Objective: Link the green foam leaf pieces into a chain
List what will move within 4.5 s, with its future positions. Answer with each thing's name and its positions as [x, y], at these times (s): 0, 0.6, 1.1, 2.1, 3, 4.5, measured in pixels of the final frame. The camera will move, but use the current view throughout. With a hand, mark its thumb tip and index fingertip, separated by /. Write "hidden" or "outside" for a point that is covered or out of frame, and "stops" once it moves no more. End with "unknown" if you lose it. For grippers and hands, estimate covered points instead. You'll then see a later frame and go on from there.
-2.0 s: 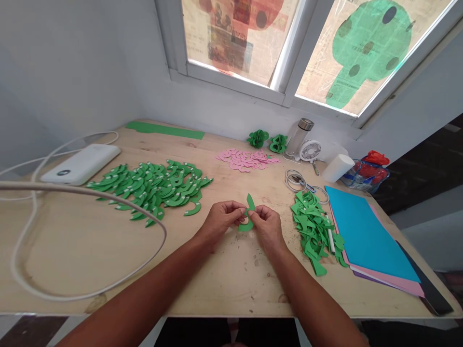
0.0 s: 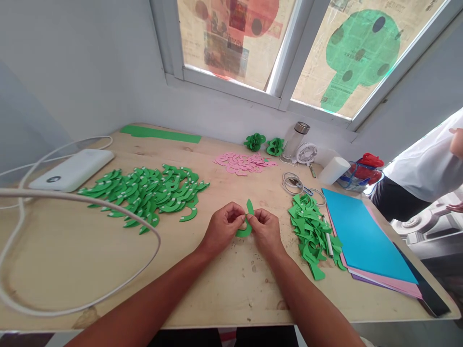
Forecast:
left hand: [248, 217]/[244, 219] [251, 217]/[247, 215] [252, 220]/[250, 218] [249, 222]/[249, 211] [248, 223]/[253, 223] [250, 223]/[252, 228]
right hand: [247, 216]/[248, 220] [250, 214]/[249, 219] [255, 211]/[253, 217] [258, 210]/[256, 211] [256, 214]/[253, 209] [255, 214]/[253, 210]

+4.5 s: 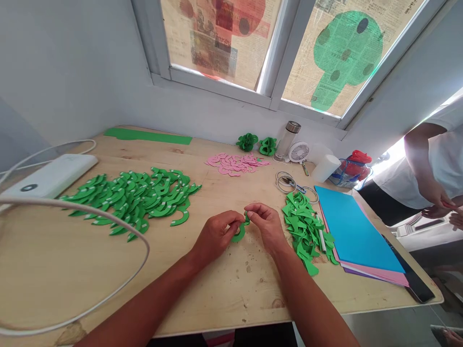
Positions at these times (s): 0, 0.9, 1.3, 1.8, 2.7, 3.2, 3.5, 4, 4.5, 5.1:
left hand: [242, 224]/[245, 229] [240, 224]/[247, 222] [239, 224]/[248, 219] [239, 225]/[249, 221] [240, 226]/[249, 226] [240, 225]/[249, 221] stops

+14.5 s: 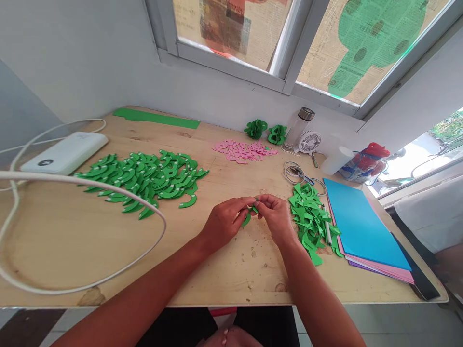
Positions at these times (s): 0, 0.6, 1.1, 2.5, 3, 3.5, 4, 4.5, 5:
left hand: [247, 212]/[256, 203] [247, 211]/[256, 205] [246, 210]/[255, 204] [243, 211]/[252, 202] [245, 209]/[252, 198] [246, 208]/[253, 198] [246, 210]/[252, 198] [245, 209]/[252, 201] [245, 209]/[250, 196]
right hand: [254, 203]/[252, 201] [253, 204]/[253, 202] [253, 204]/[252, 203] [255, 202]/[258, 196] [254, 204]/[252, 199] [255, 204]/[251, 199] [256, 201]/[253, 200] [256, 199]/[254, 201] [265, 194]/[263, 195]

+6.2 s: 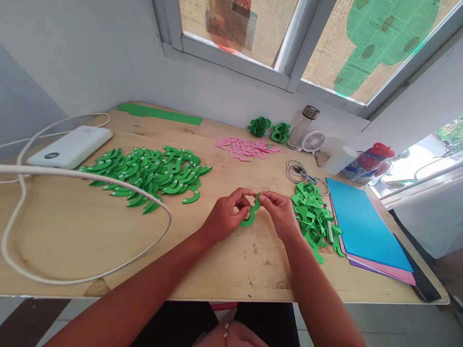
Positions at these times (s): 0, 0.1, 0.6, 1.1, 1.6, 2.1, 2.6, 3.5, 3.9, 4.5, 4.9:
left hand: [250, 209]/[256, 197] [250, 209]/[256, 197] [250, 209]/[257, 199] [249, 208]/[255, 196] [249, 208]/[254, 195] [250, 206]/[253, 193] [250, 203]/[253, 203] [251, 204]/[253, 209] [250, 204]/[253, 209] [249, 201]/[250, 206] [250, 202]/[252, 202]
right hand: [259, 198]/[255, 201] [259, 198]/[255, 201] [259, 198]/[257, 203] [260, 197]/[253, 198] [264, 196]/[256, 200] [255, 200]/[254, 203] [257, 199]/[254, 204] [257, 199]/[253, 201] [256, 199]/[252, 201] [251, 204]/[253, 207] [251, 204]/[255, 210]

